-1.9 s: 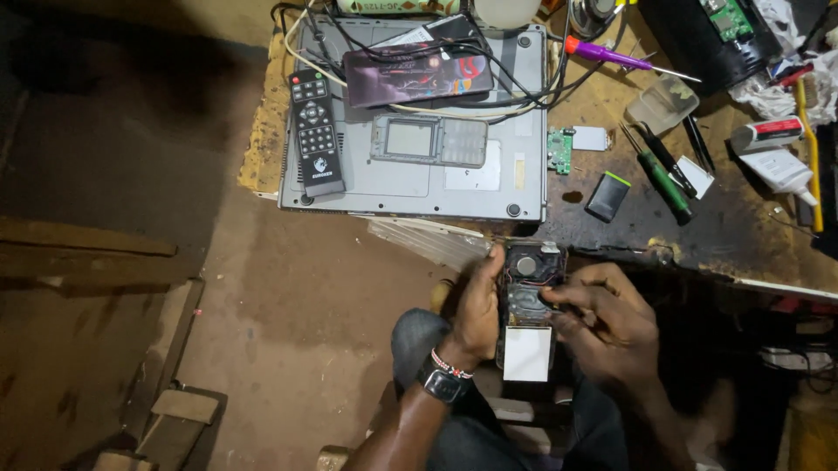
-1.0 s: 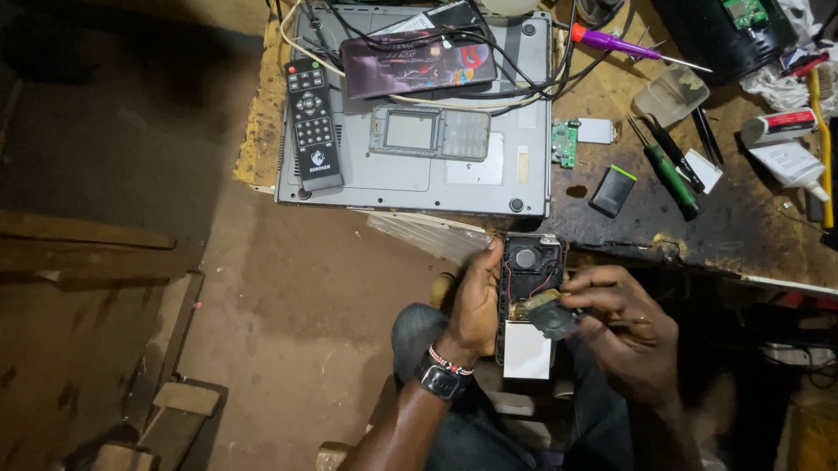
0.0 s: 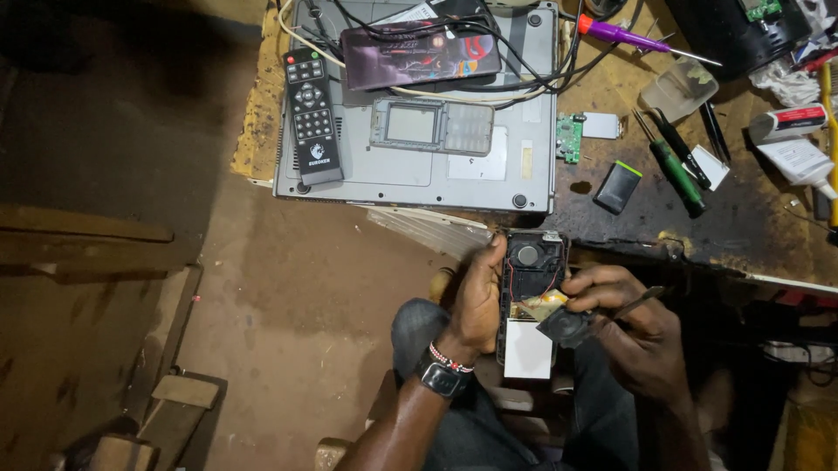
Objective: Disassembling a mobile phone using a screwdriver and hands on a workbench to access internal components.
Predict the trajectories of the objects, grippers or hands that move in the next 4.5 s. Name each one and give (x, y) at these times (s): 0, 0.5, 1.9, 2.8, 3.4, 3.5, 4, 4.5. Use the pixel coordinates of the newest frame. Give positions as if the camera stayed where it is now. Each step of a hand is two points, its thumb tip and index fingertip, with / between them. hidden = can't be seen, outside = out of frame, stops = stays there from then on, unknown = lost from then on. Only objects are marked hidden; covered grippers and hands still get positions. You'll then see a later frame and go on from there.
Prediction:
thin metal pry tool: (626, 309) (628, 309) (622, 321) (614, 301) (602, 245) (598, 238) (632, 255) (529, 248)
left hand: (496, 240)/(542, 246) (496, 244)/(533, 247) (497, 242)/(541, 249) (492, 237)/(543, 244) (491, 234)/(538, 239) (488, 235)/(534, 233) (494, 229)/(564, 237) (523, 268)/(513, 230)
right hand: (593, 316)/(572, 306) (590, 320)/(572, 315) (596, 331)/(574, 322) (580, 321)/(569, 306) (575, 274)/(568, 262) (577, 271)/(567, 256) (605, 264)/(591, 252) (540, 272)/(536, 238)

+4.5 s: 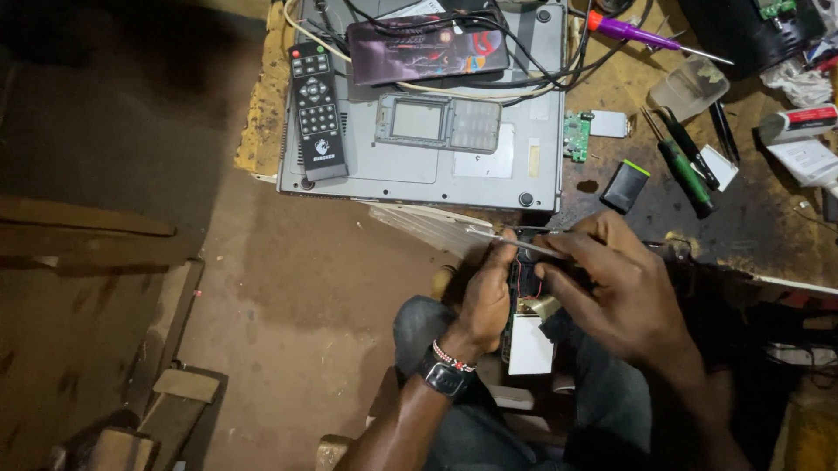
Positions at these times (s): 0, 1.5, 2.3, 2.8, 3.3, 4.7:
opened black mobile phone: (529, 300) (530, 301) (531, 299) (533, 301) (532, 301) (506, 277)
thin metal pry tool: (534, 247) (543, 240) (556, 212) (547, 211) (543, 222) (536, 157)
left hand: (527, 267)/(516, 229) (514, 273)/(512, 234) (521, 268)/(531, 245) (505, 250)/(525, 243) (505, 261)/(519, 250) (457, 219)/(523, 229)
right hand: (545, 271)/(542, 237) (557, 268)/(545, 250) (551, 258)/(543, 243) (545, 249)/(540, 234) (544, 253)/(543, 237) (567, 178)/(557, 153)

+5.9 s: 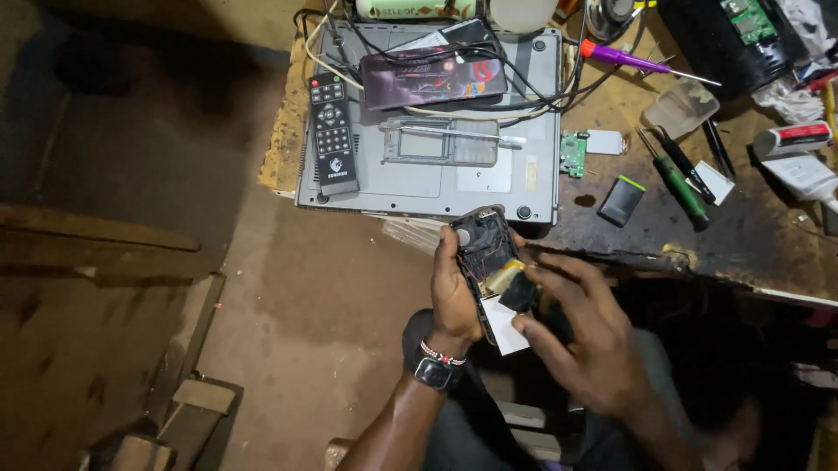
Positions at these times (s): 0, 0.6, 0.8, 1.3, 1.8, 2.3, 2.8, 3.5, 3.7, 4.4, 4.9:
opened black mobile phone: (496, 276) (487, 255) (501, 300) (533, 433) outside outside outside outside outside outside outside
left hand: (444, 230)/(505, 226) (450, 236)/(493, 206) (457, 254)/(505, 222) (499, 396)/(497, 357) outside outside outside outside outside outside outside
right hand: (522, 321)/(532, 271) (479, 275)/(485, 261) (504, 285)/(507, 277) (544, 445)/(552, 440) outside outside outside outside outside outside outside

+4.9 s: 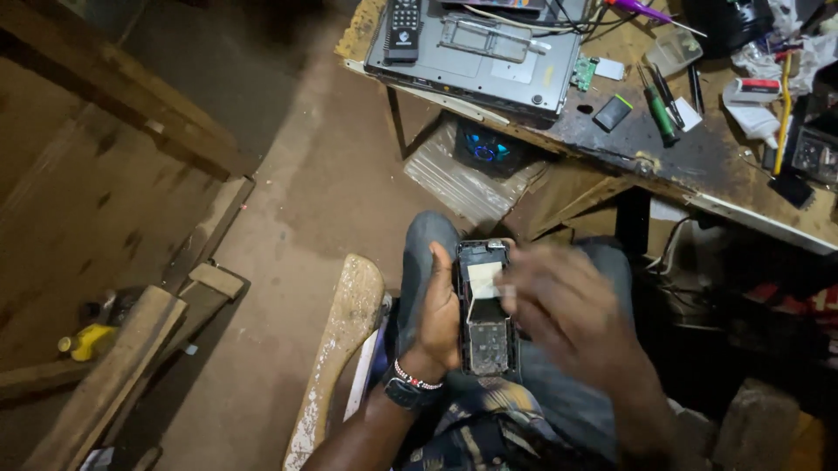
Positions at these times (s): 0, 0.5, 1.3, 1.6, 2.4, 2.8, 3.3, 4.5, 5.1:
opened black mobile phone: (487, 309) (472, 288) (453, 240) (448, 243) (415, 241) (421, 247) (455, 273) (468, 278) (472, 273)
thin metal pry tool: (499, 34) (499, 34) (499, 34) (499, 34) (499, 34) (570, 120) (619, 323) (604, 330) (613, 312)
left hand: (435, 245)/(508, 238) (421, 231)/(499, 251) (414, 213)/(467, 201) (408, 215)/(464, 203) (370, 223)/(436, 213) (373, 225)/(441, 213) (405, 251)/(489, 253) (423, 255)/(491, 236) (426, 246)/(495, 229)
right hand: (506, 304)/(498, 281) (636, 217)/(635, 207) (678, 93)/(675, 98) (681, 38)/(681, 24) (537, 45)/(529, 42) (577, 128)/(565, 143) (526, 306)/(521, 295) (524, 302)/(519, 298) (536, 302)/(528, 303)

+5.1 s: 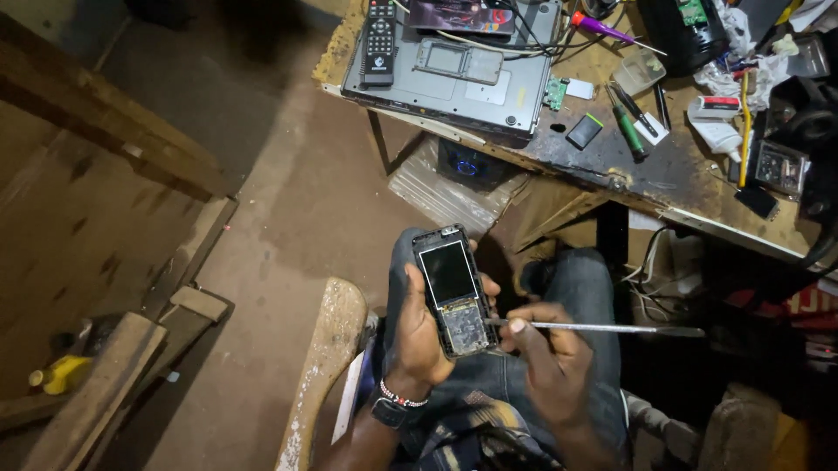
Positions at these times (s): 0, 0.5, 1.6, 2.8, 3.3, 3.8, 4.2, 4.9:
opened black mobile phone: (454, 292) (459, 292) (446, 270) (430, 262) (446, 262) (448, 261) (430, 261) (443, 259)
thin metal pry tool: (593, 327) (576, 303) (560, 384) (561, 385) (582, 360) (574, 341) (522, 384) (557, 375)
left hand: (407, 266)/(475, 246) (414, 263)/(482, 248) (393, 264)/(469, 230) (380, 264)/(435, 221) (393, 250)/(468, 218) (399, 254)/(475, 223) (376, 253)/(440, 221) (389, 242)/(458, 219)
right hand: (519, 319)/(511, 320) (517, 312)/(508, 313) (483, 342)/(480, 328) (491, 328)/(485, 317) (508, 338)/(499, 330) (497, 335)/(489, 329) (492, 344)/(482, 330) (500, 337)/(494, 325)

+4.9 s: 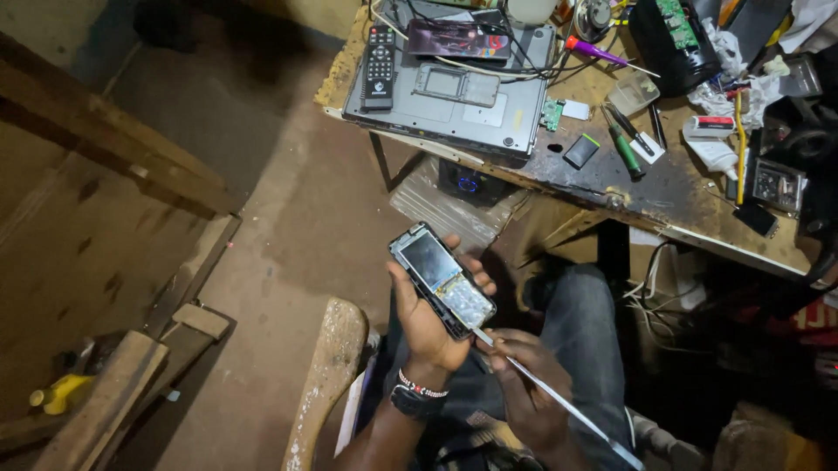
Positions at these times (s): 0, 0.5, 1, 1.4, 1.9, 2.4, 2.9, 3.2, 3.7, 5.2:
opened black mobile phone: (441, 280) (430, 240) (431, 189) (471, 138) (533, 98) (573, 147) (570, 156) (498, 177) (481, 179) (490, 185)
thin metal pry tool: (557, 396) (612, 107) (565, 37) (587, 63) stops
left hand: (388, 263)/(456, 240) (378, 228)/(449, 204) (383, 177)/(447, 158) (426, 121)/(488, 105) (420, 72)/(470, 53) (446, 65)/(482, 37) (449, 95)/(479, 62) (452, 168)/(499, 157) (458, 177)/(491, 170) (473, 179)/(480, 181)
right hand: (498, 358)/(492, 346) (592, 139)/(601, 171) (555, 72)/(568, 78) (506, 155)/(502, 147) (569, 116)/(566, 112) (608, 170)/(602, 163) (604, 180)/(598, 172) (534, 199)/(533, 190) (482, 203)/(501, 172) (511, 176)/(515, 154)

